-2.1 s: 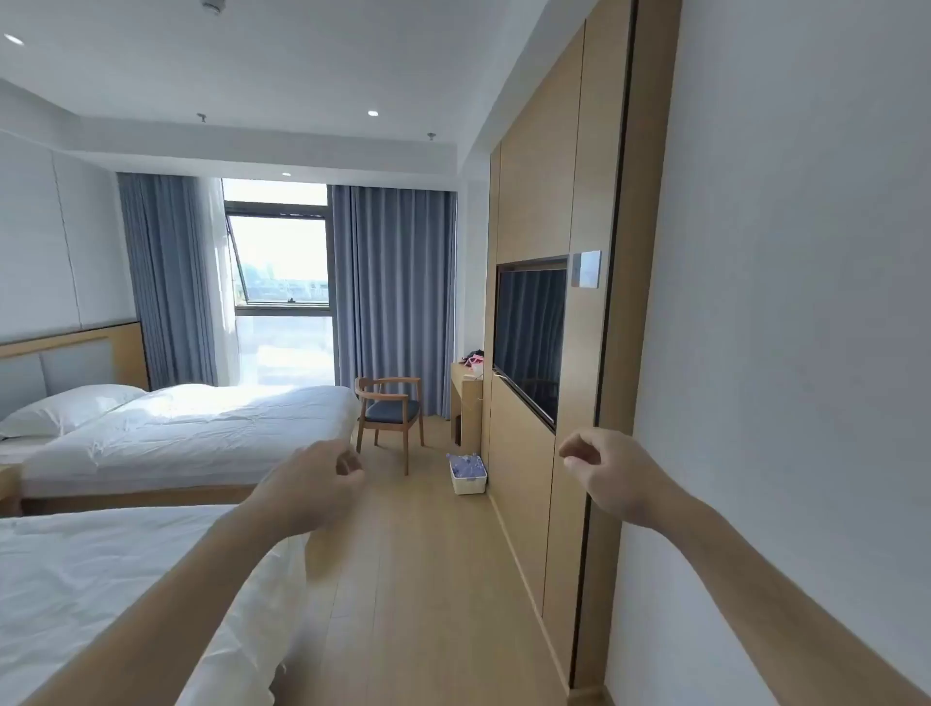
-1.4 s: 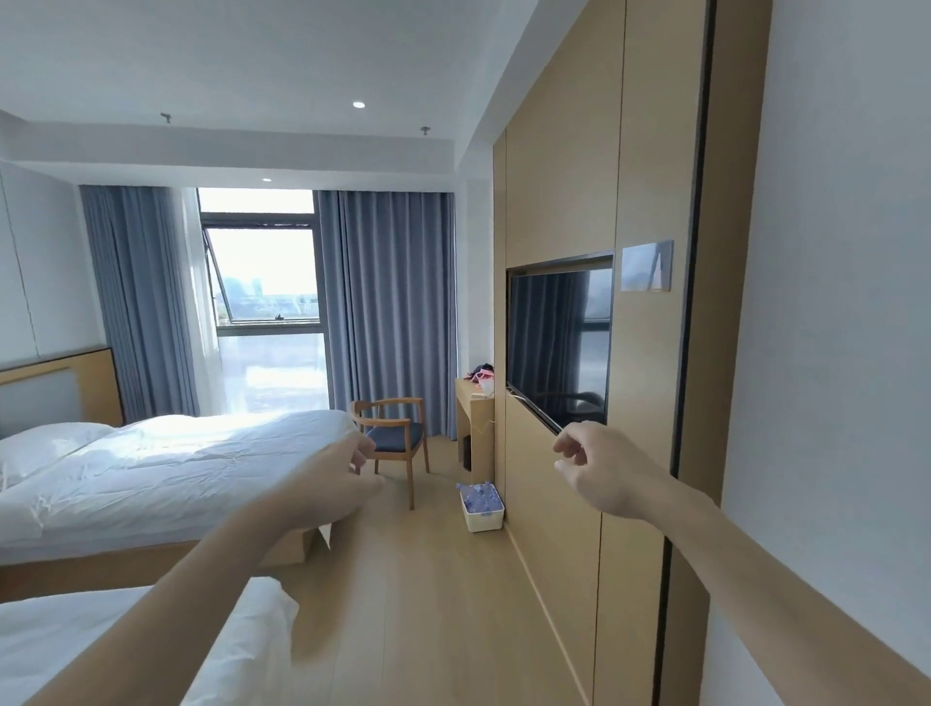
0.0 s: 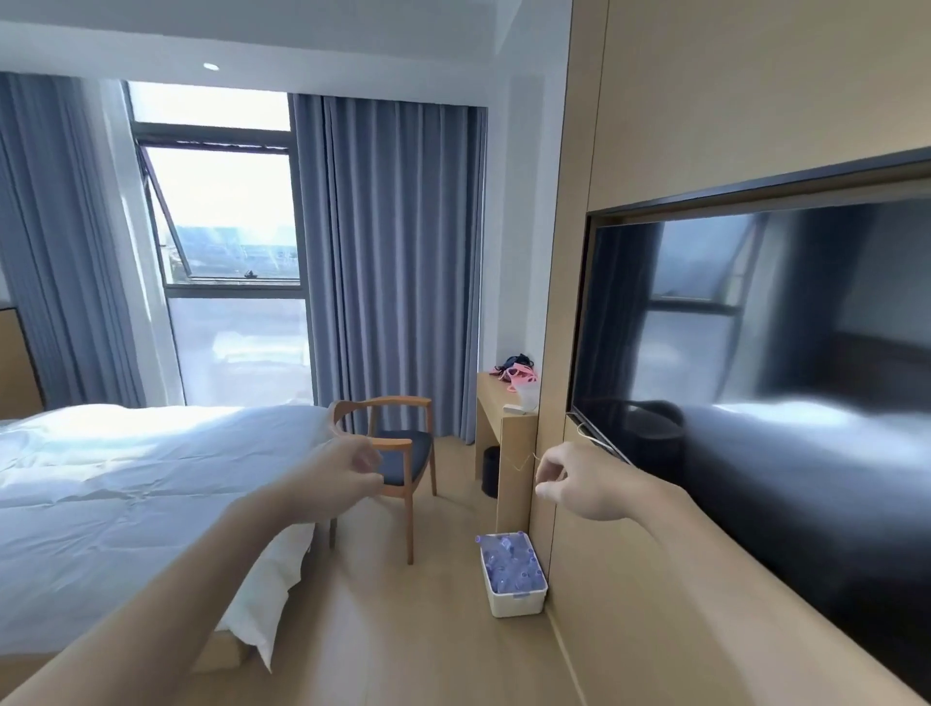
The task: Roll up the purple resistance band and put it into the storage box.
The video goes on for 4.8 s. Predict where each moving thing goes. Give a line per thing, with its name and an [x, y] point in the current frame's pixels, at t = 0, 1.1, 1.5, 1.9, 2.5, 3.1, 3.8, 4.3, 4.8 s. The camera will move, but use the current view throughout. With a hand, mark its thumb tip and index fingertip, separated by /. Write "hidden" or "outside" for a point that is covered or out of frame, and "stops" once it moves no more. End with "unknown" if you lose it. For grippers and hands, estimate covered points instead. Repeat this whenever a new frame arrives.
left hand: [380, 473]/[383, 459] [390, 348]/[392, 346] [411, 325]/[413, 323] [450, 330]/[454, 329] [473, 338]/[476, 339] [490, 345]/[492, 346] [508, 358]/[512, 359] [506, 360]/[510, 359] [499, 366]/[502, 365]
right hand: [538, 482]/[540, 485] [439, 356]/[441, 358] [452, 333]/[453, 335] [486, 340]/[489, 343] [498, 342]/[499, 343] [511, 350]/[512, 352] [528, 359]/[527, 361] [520, 366]/[520, 364] [509, 378]/[510, 375]

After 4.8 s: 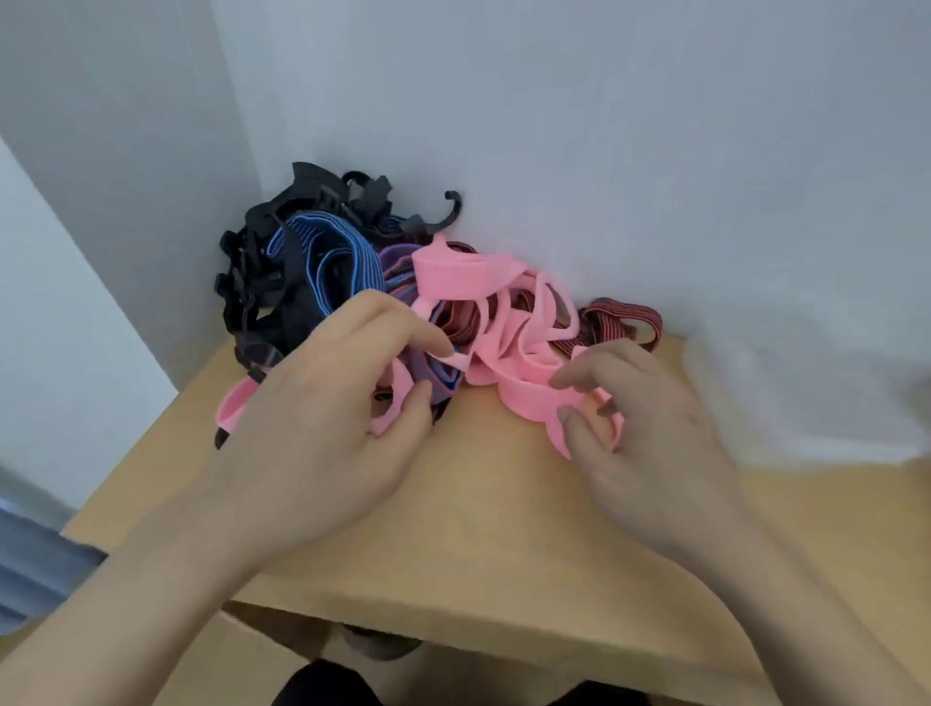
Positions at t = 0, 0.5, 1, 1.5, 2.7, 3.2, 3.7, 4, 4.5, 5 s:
pink figure-eight resistance bands: [509, 332] [509, 332] [515, 343] [506, 333] [565, 284] [548, 336] [548, 354] [583, 318] [642, 255] [552, 380]
red and black striped band: [611, 323] [611, 323] [611, 323] [611, 323] [611, 323] [611, 323] [611, 323] [611, 323] [611, 323] [498, 300]
left hand: [409, 383]/[451, 361] [450, 382]/[491, 349] [480, 295]/[465, 281] [430, 315]/[441, 295] [645, 48]/[632, 31] [522, 321]/[516, 289] [520, 356]/[545, 330] [601, 279]/[612, 255] [610, 267]/[613, 184] [484, 315]/[506, 267]
right hand: [567, 412]/[550, 388] [621, 441]/[603, 413] [561, 319]/[543, 299] [530, 286]/[515, 264] [536, 245]/[599, 177] [621, 237]/[622, 248] [555, 391]/[590, 362] [547, 367]/[583, 267] [692, 271]/[673, 246] [588, 468]/[619, 397]

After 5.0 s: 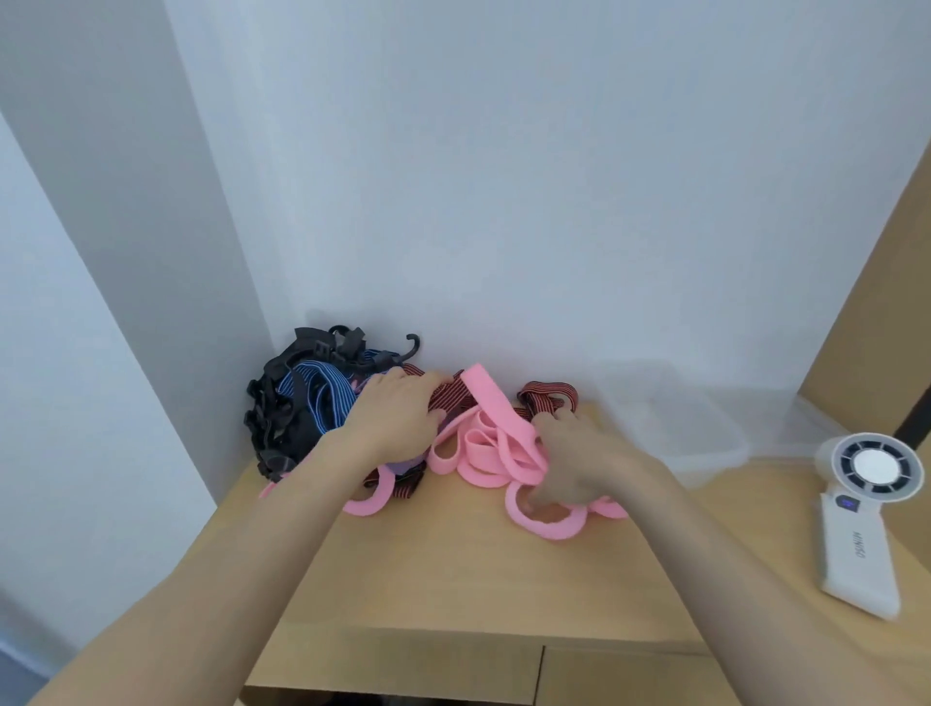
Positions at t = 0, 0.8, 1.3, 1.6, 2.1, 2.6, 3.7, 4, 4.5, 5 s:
pink figure-eight resistance bands: [506, 451] [549, 460] [539, 463] [550, 469] [562, 470] [544, 451] [535, 462] stops
purple striped resistance band: [400, 463] [400, 463] [400, 450] [414, 419] [413, 265] [408, 292] [580, 201] [598, 198] [490, 242] [442, 189]
red and black striped band: [451, 396] [425, 358] [438, 407] [433, 396] [435, 331] [432, 330] [556, 309] [557, 325] [523, 312] [498, 285]
left hand: [437, 408]/[448, 372] [416, 341]/[429, 308] [418, 479]/[449, 405] [386, 416]/[437, 374] [427, 243]/[462, 206] [417, 279]/[468, 271] [453, 393]/[458, 390] [448, 350]/[448, 355] [466, 144]/[497, 149] [296, 379]/[348, 351]
right hand: [525, 507]/[542, 451] [470, 438]/[487, 417] [463, 458]/[479, 398] [488, 450]/[493, 404] [488, 463]/[486, 419] [546, 328]/[583, 350] [574, 204]/[573, 206] [584, 212]/[588, 210] [463, 266]/[488, 256] [463, 194]/[466, 190]

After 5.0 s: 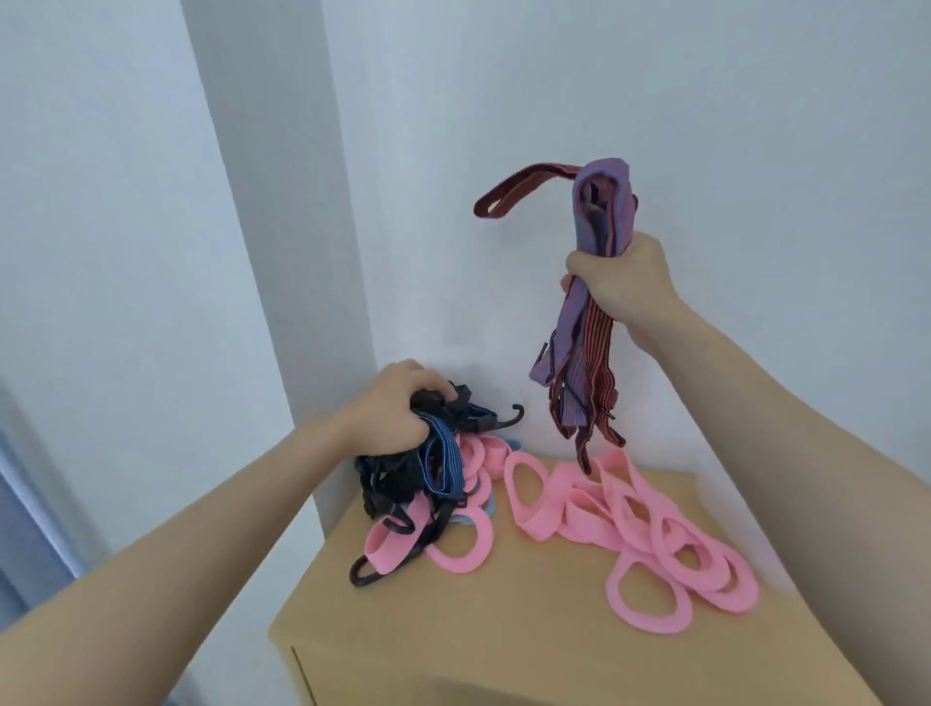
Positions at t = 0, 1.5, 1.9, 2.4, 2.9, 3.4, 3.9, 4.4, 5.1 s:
pink figure-eight resistance bands: [633, 531] [633, 531] [608, 518] [591, 501] [530, 466] [554, 485] [558, 481] [516, 469] [516, 469]
purple striped resistance band: [585, 284] [652, 318] [729, 324] [761, 339] [707, 401] [641, 524] [649, 539] [631, 511] [631, 511]
red and black striped band: [596, 349] [659, 402] [751, 421] [766, 439] [722, 486] [686, 587] [690, 619] [685, 565] [685, 565]
blue striped band: [439, 454] [616, 286] [673, 283] [703, 299] [667, 353] [604, 495] [602, 471] [588, 464] [588, 464]
bundle of black straps: [400, 466] [400, 466] [400, 466] [400, 466] [400, 466] [400, 466] [400, 466] [414, 445] [414, 435]
left hand: [414, 428]/[456, 404] [492, 391]/[509, 386] [731, 634]/[720, 527] [637, 507]/[624, 501] [532, 435]/[533, 408] [583, 510]/[580, 440] [572, 540]/[571, 468] [442, 501]/[453, 472] [391, 500]/[431, 437]
right hand: [574, 270]/[578, 267] [610, 300]/[616, 281] [669, 307]/[667, 287] [694, 325]/[695, 302] [660, 371]/[659, 358] [634, 488]/[671, 455] [607, 510]/[622, 480] [513, 503]/[517, 475] [426, 486]/[455, 467]

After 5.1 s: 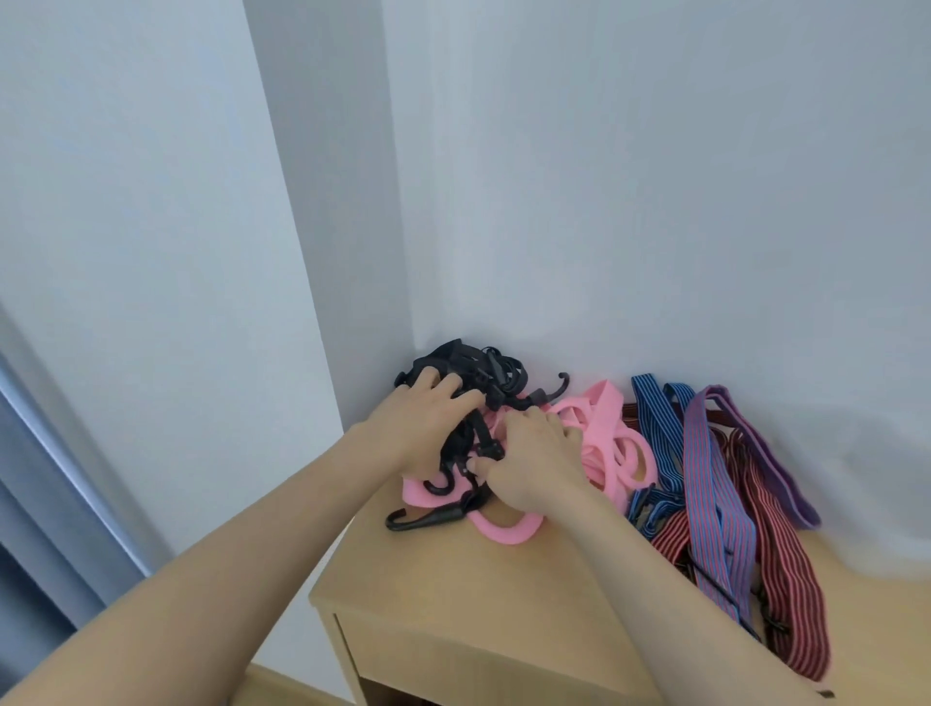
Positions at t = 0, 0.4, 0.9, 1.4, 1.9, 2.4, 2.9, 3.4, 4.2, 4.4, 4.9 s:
bundle of black straps: [463, 396] [452, 406] [444, 362] [439, 298] [439, 356] [436, 301] [448, 425] [425, 435] [412, 415] stops
pink figure-eight resistance bands: [492, 495] [492, 495] [492, 495] [488, 466] [487, 488] [501, 467] [500, 475] [499, 475] [496, 456] [506, 453] [511, 414]
left hand: [430, 464]/[473, 398] [446, 412]/[461, 375] [428, 336]/[431, 306] [406, 239]/[422, 201] [408, 284]/[432, 265] [383, 219]/[403, 194] [436, 387]/[461, 353] [489, 395]/[496, 389] [476, 480]/[485, 426] [523, 553]/[526, 460] [553, 475]/[545, 422]
right hand: [471, 451]/[501, 432] [479, 376]/[485, 372] [496, 388]/[514, 355] [506, 423]/[523, 349] [450, 448]/[486, 397] [498, 436]/[532, 404] [516, 449]/[528, 383] [512, 445]/[506, 423] [493, 434]/[489, 384] [535, 435]/[517, 398] [637, 474]/[620, 461]

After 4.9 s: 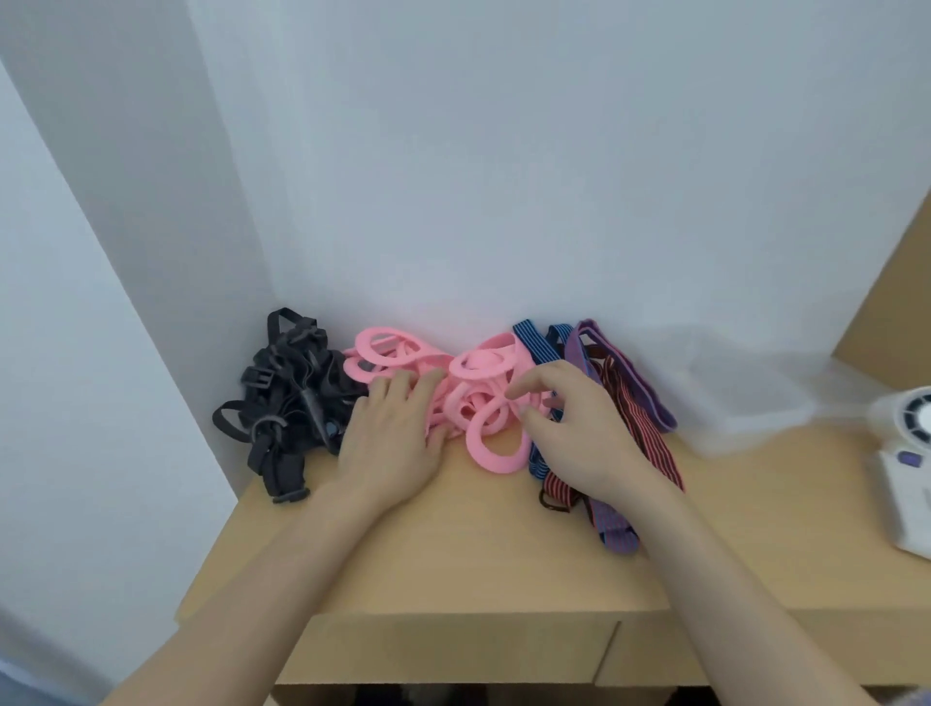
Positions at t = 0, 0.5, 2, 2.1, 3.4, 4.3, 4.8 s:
purple striped resistance band: [596, 386] [612, 422] [645, 403] [641, 401] [667, 380] [695, 449] [720, 348]
pink figure-eight resistance bands: [400, 376] [400, 378] [402, 413] stops
left hand: [449, 428]/[436, 378] [458, 442]/[434, 381] [568, 393]/[565, 383] [562, 386]/[564, 376] [580, 396]/[573, 361] [645, 556]/[649, 515] [549, 282]/[583, 288]
right hand: [522, 409]/[505, 399] [621, 346]/[594, 341] [603, 316]/[597, 313] [602, 318]/[590, 304] [666, 257]/[650, 285] [649, 360]/[633, 351] [669, 275]/[650, 276]

